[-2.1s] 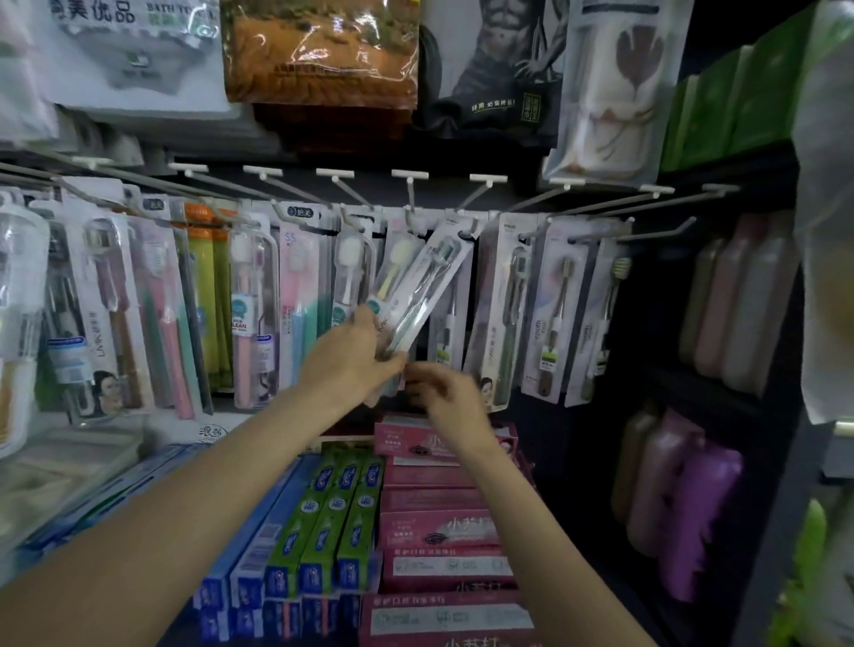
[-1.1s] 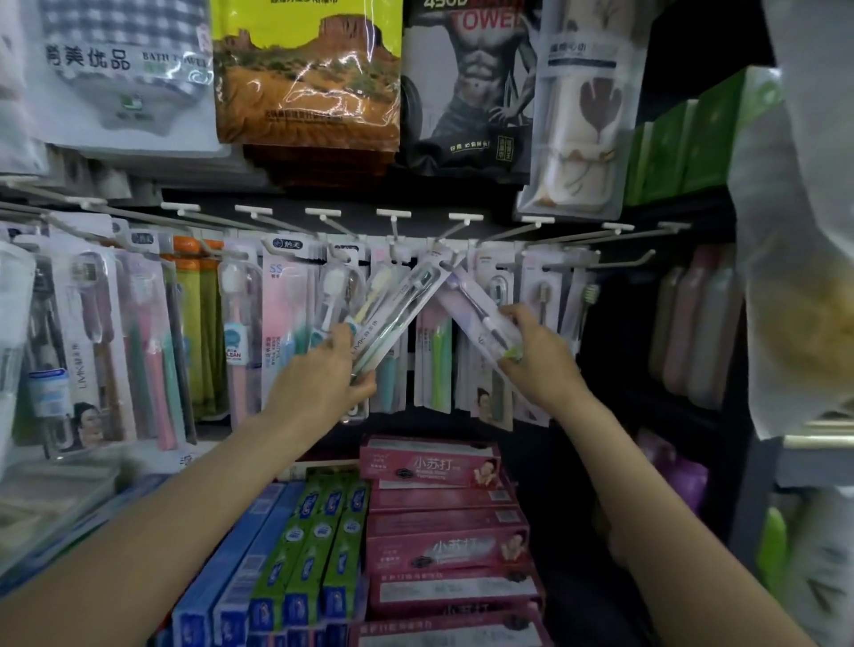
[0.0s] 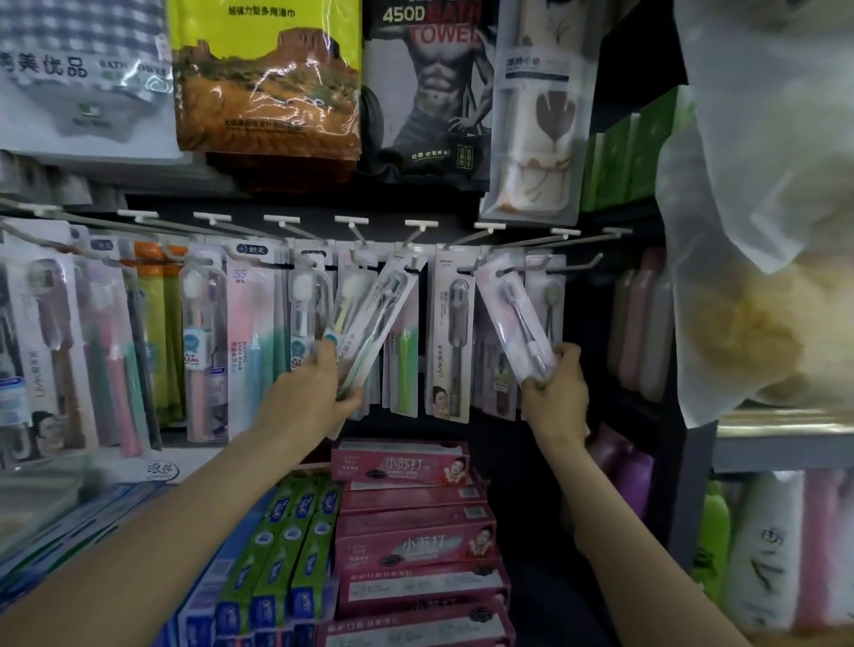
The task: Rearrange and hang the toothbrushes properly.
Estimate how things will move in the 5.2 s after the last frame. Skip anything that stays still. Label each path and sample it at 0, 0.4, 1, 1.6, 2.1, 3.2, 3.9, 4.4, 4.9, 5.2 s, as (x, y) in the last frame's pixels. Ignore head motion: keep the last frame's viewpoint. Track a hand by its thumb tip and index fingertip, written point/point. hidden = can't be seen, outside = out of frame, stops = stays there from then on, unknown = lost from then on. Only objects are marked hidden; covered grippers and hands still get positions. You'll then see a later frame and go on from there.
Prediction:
white pack with grey-green toothbrush: (375, 327) (364, 324) (406, 319) (402, 313) (396, 346) stops
lilac pack with grey toothbrush: (519, 327) (519, 344) (493, 335) (493, 335) (493, 335) (493, 335) (493, 335) (493, 335) hidden hidden
lilac pack with purple-bristled toothbrush: hidden hidden hidden hidden (326, 356) (378, 317) (491, 382) (529, 344) (513, 344) (505, 342)
pale yellow toothbrush pack with teal label: (344, 310) (344, 310) (344, 310) (351, 329) (325, 330) (319, 322) (334, 331) (339, 333) (331, 334) (333, 338)
left hand: (363, 382)/(334, 358) (340, 380)/(317, 345) (350, 394)/(355, 363) (351, 380)/(353, 368) (311, 390)/(320, 366) (282, 393)/(325, 326) (313, 404)/(344, 336) (320, 409)/(353, 342) (311, 407)/(339, 346) (319, 422)/(342, 362)
right hand: (533, 380)/(548, 354) (510, 384)/(540, 364) (413, 368)/(406, 355) (378, 353)/(393, 328) (353, 359)/(358, 358) (432, 343)/(416, 301) (504, 404)/(509, 408) (536, 357)/(544, 358) (500, 361)/(515, 350) (441, 379)/(472, 362)

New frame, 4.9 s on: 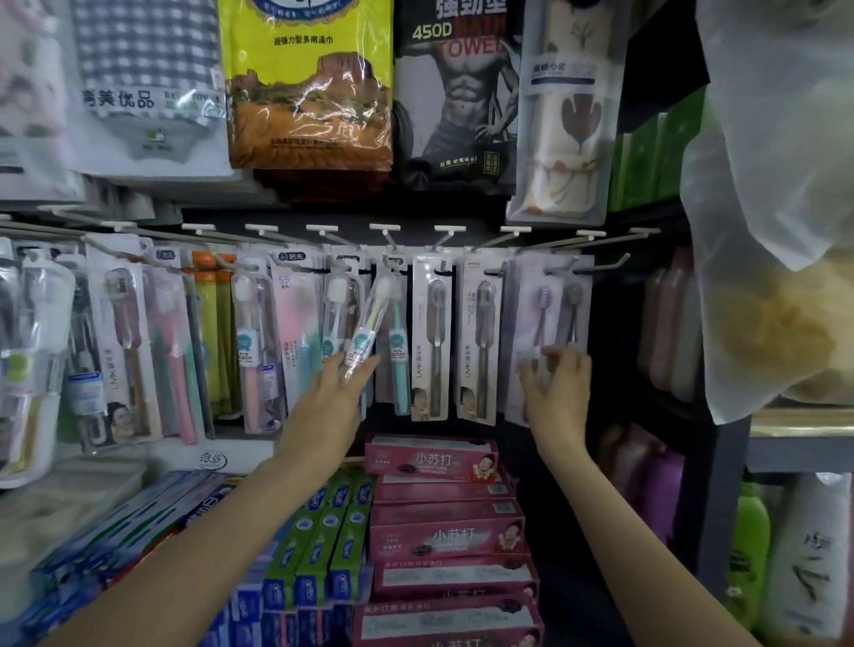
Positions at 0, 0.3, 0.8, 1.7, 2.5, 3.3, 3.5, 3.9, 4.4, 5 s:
pale yellow toothbrush pack with teal label: (366, 334) (367, 337) (366, 338) (362, 336) (391, 328) stops
white LMK pack with grey toothbrush: (479, 339) (479, 339) (477, 338) (488, 350) (442, 328) (435, 328) (438, 327) (432, 331) (436, 321) (434, 319)
lilac pack with grey toothbrush: hidden hidden hidden (458, 356) (470, 352) (513, 401) (535, 402) (557, 341) (559, 342) (552, 337)
left hand: (347, 402)/(373, 345) (355, 416)/(375, 360) (346, 427)/(368, 368) (335, 427)/(359, 370) (389, 365)/(395, 365) (388, 363)/(393, 350) (389, 364)/(395, 359) (388, 365)/(393, 358) (380, 357)/(387, 342) (383, 360)/(389, 343)
right hand: (527, 359)/(542, 349) (469, 377)/(500, 361) (464, 379)/(503, 360) (496, 391)/(507, 379) (467, 370)/(492, 356) (547, 403)/(548, 404) (551, 400)/(552, 420) (579, 360)/(586, 370) (561, 354)/(580, 363) (465, 365)/(493, 347)

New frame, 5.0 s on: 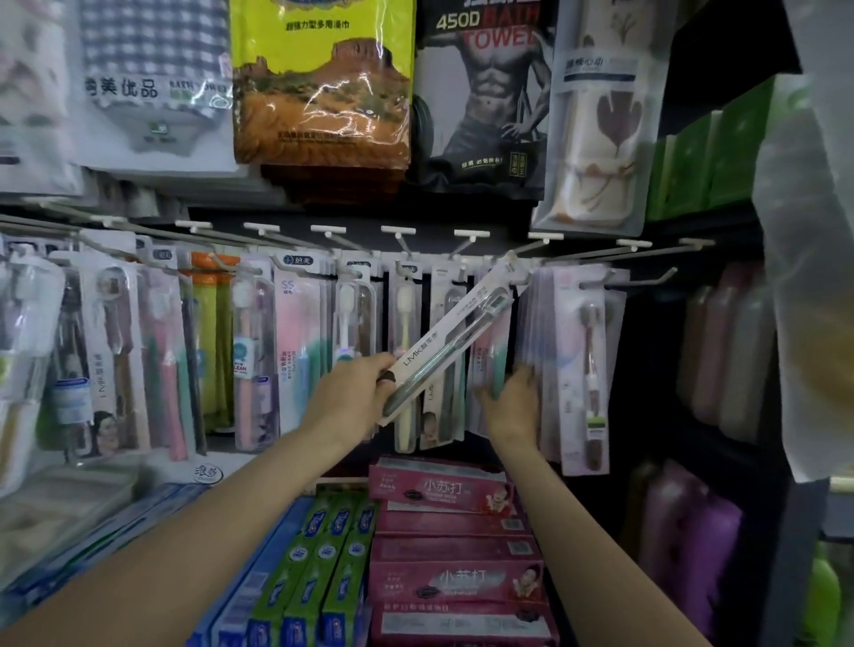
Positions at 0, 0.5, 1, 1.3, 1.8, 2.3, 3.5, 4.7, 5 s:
pale yellow toothbrush pack with teal label: (406, 344) (406, 344) (406, 344) (406, 344) (406, 344) (406, 344) (402, 362) (393, 364) (367, 365)
white LMK pack with grey toothbrush: (451, 336) (451, 337) (453, 349) (464, 353) (462, 348) (448, 341) (509, 372) (515, 373) (495, 360)
pink pack with teal toothbrush: (490, 358) (487, 373) (529, 382) (556, 378) (616, 375) (594, 390) hidden hidden hidden
left hand: (391, 377)/(399, 358) (395, 380)/(401, 369) (403, 391)/(410, 380) (419, 408)/(423, 403) (409, 393)/(413, 381) (392, 376)/(398, 349) (409, 410)/(376, 384) (386, 401)/(378, 382) (351, 401)/(348, 373)
right hand: (481, 385)/(512, 366) (491, 389)/(509, 357) (546, 382)/(539, 339) (562, 374)/(550, 334) (587, 358)/(559, 319) (541, 399)/(542, 342) (505, 395)/(525, 380) (533, 409)/(547, 383) (411, 398)/(426, 381)

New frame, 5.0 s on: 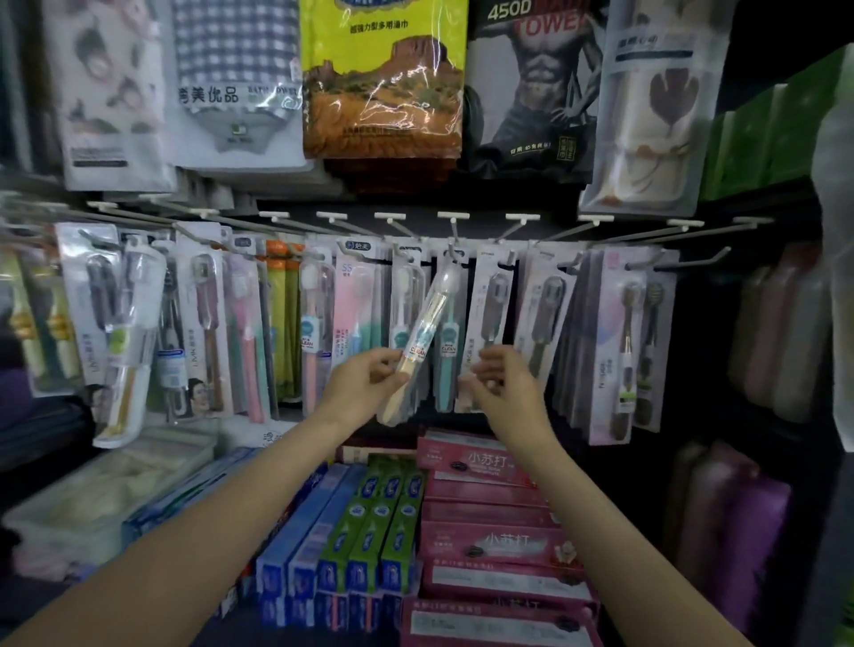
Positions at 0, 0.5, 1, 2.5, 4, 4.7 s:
pale yellow toothbrush pack with teal label: (420, 341) (439, 342) stops
yellow-orange pack with blue kids' toothbrush: (283, 320) (283, 320) (283, 320) (283, 296) (50, 317) (80, 329)
yellow-orange kids' toothbrush pack: (56, 320) (56, 320) (56, 320) (56, 320) (56, 320) (71, 280)
yellow-orange kids' toothbrush pack: (21, 317) (21, 317) (21, 317) (21, 317) outside outside
left hand: (406, 374)/(402, 349) (353, 373)/(366, 367) (250, 390)/(267, 344) (221, 404)/(259, 353) (0, 351)/(10, 319) (89, 302)/(72, 286)
right hand: (461, 372)/(475, 358) (433, 339)/(431, 340) (380, 344)/(379, 316) (288, 311)/(294, 274) (53, 343)/(59, 309) (77, 350)/(83, 315)

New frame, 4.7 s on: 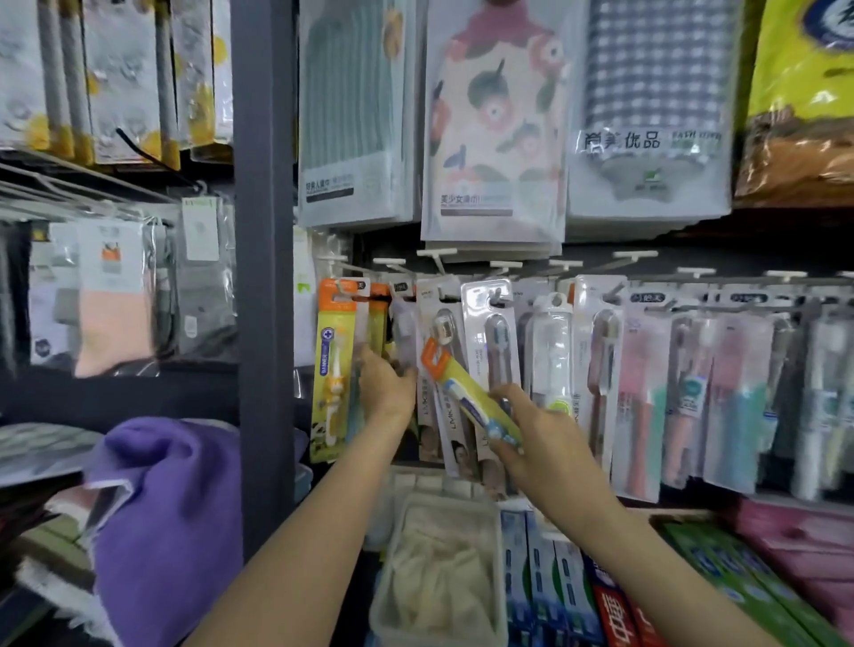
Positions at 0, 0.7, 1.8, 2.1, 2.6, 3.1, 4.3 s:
yellow-orange pack with blue kids' toothbrush: (474, 398) (440, 383) hidden hidden hidden hidden hidden
yellow-orange kids' toothbrush pack: (378, 334) (378, 368) (393, 361) (390, 349) (387, 348) (374, 336) (365, 347)
pink pack with green toothbrush: hidden hidden hidden hidden hidden (397, 396) (431, 419)
left hand: (414, 359)/(380, 341) (399, 360)/(381, 375) (415, 344)/(394, 348) (401, 366)/(362, 330) (402, 372)/(371, 359) (370, 385)/(335, 333) (381, 383)/(353, 359)
right hand: (490, 424)/(483, 383) (448, 406)/(445, 361) (427, 425)/(415, 389) (413, 435)/(420, 384) (386, 428)/(384, 397) (397, 441)/(393, 405) (460, 435)/(427, 374)

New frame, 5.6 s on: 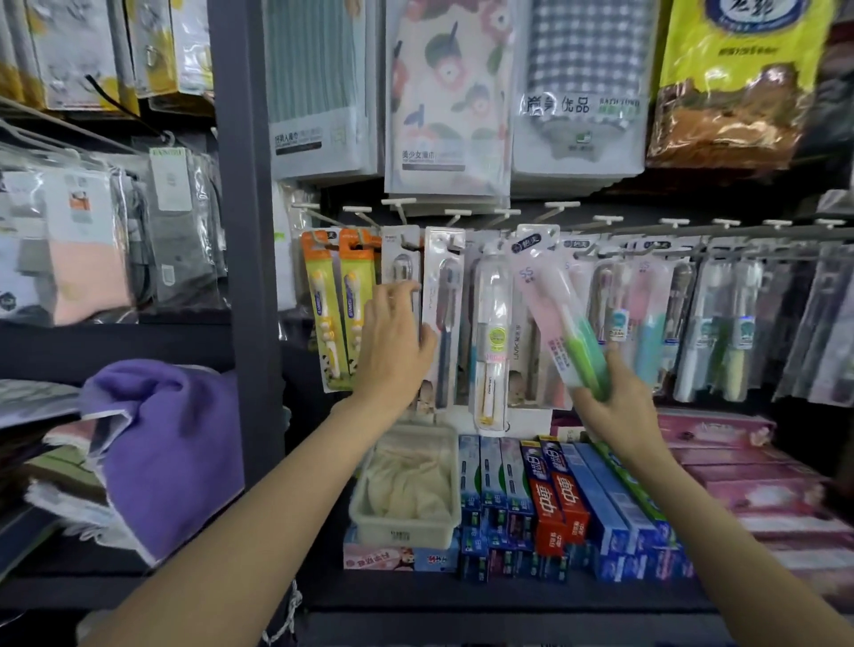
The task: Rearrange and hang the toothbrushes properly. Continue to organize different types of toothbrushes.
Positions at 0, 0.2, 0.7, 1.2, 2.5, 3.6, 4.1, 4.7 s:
yellow-orange kids' toothbrush pack: (358, 304) (358, 304) (358, 304) (358, 304) (369, 298) (364, 283) stops
yellow-orange kids' toothbrush pack: (326, 311) (326, 311) (326, 311) (326, 311) (314, 294) (286, 289) (306, 297) (325, 301)
pink pack with green toothbrush: (566, 324) (610, 342) (706, 324) (647, 333) stops
pink pack with blue toothbrush: hidden hidden hidden hidden (336, 304) (325, 307) (385, 382) (398, 379)
left hand: (426, 318)/(417, 277) (467, 325)/(458, 283) (527, 331)/(503, 281) (510, 341)/(477, 302) (326, 327)/(298, 313) (310, 298)/(281, 290) (316, 296)/(304, 289) (324, 320)/(317, 297)
right hand: (567, 382)/(582, 373) (613, 399)/(618, 395) (719, 335)/(736, 339) (690, 345)/(693, 343) (377, 339)/(364, 332) (337, 306)/(341, 280) (390, 355)/(382, 355) (411, 361)/(405, 368)

